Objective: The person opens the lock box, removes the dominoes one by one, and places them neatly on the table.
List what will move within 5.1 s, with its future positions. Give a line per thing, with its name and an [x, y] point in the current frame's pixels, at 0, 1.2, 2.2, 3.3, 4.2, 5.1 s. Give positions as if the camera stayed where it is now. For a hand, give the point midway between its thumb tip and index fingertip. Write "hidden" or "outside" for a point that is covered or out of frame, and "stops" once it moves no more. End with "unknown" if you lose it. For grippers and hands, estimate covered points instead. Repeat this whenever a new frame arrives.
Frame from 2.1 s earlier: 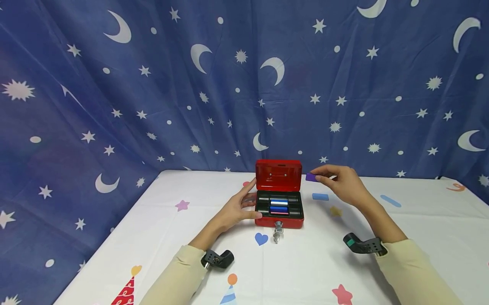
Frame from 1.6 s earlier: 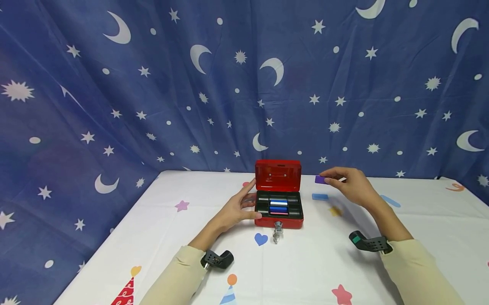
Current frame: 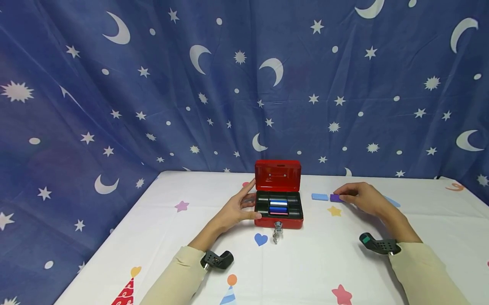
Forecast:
right hand: [336, 196] [336, 196] [336, 193] [336, 195] [324, 173] [303, 180]

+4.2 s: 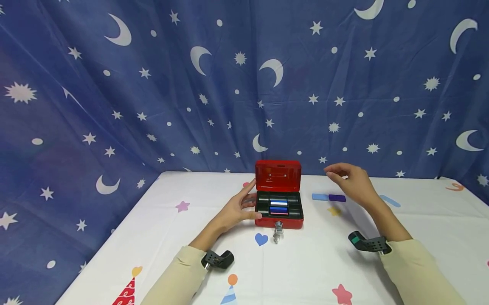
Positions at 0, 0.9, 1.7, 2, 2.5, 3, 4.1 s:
right hand: [324, 173] [303, 180] [283, 196] [279, 200] stops

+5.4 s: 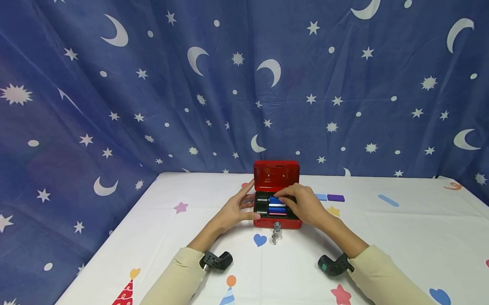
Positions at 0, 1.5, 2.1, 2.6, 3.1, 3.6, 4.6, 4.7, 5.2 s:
blue domino: [277, 201] [293, 184] [308, 177] [323, 174] [334, 176] [329, 186] [321, 204] stops
right hand: [276, 199] [293, 181] [308, 175] [324, 171] [333, 172] [328, 183] [319, 200] stops

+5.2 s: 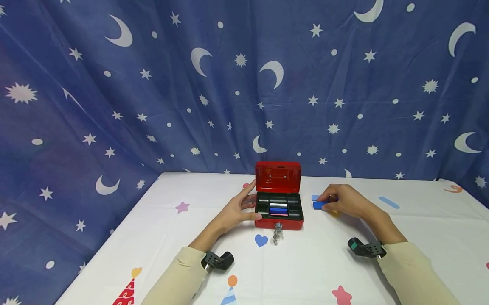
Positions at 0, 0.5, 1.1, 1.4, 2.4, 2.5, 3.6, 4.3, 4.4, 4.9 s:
right hand: [319, 205] [320, 205] [322, 206] [323, 206] [322, 205] [322, 205] [307, 192] [285, 196] [283, 198] [279, 202]

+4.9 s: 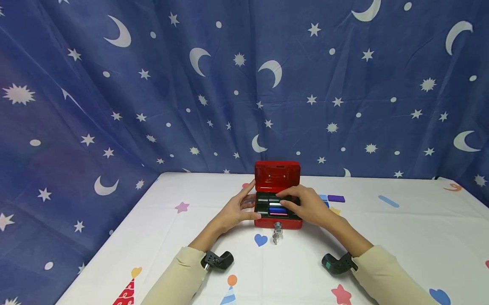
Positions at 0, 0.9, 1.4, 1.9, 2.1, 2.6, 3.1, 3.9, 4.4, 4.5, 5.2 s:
white domino: [277, 205] [277, 205] [277, 205] [278, 203] [279, 200] [287, 193] [304, 187] [329, 192] [335, 200] [336, 201] [339, 206]
right hand: [278, 201] [277, 205] [277, 205] [278, 201] [279, 199] [288, 192] [306, 186] [329, 191] [335, 198] [336, 198] [339, 204]

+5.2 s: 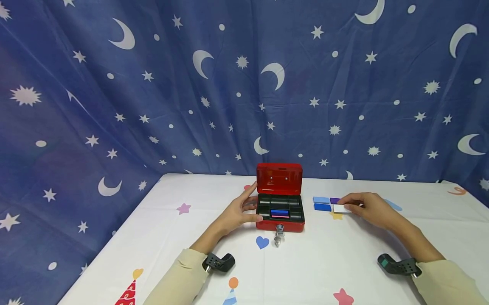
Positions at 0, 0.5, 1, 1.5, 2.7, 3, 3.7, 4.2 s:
right hand: [342, 206] [342, 207] [342, 207] [344, 207] [343, 207] [343, 207] [343, 203] [333, 196]

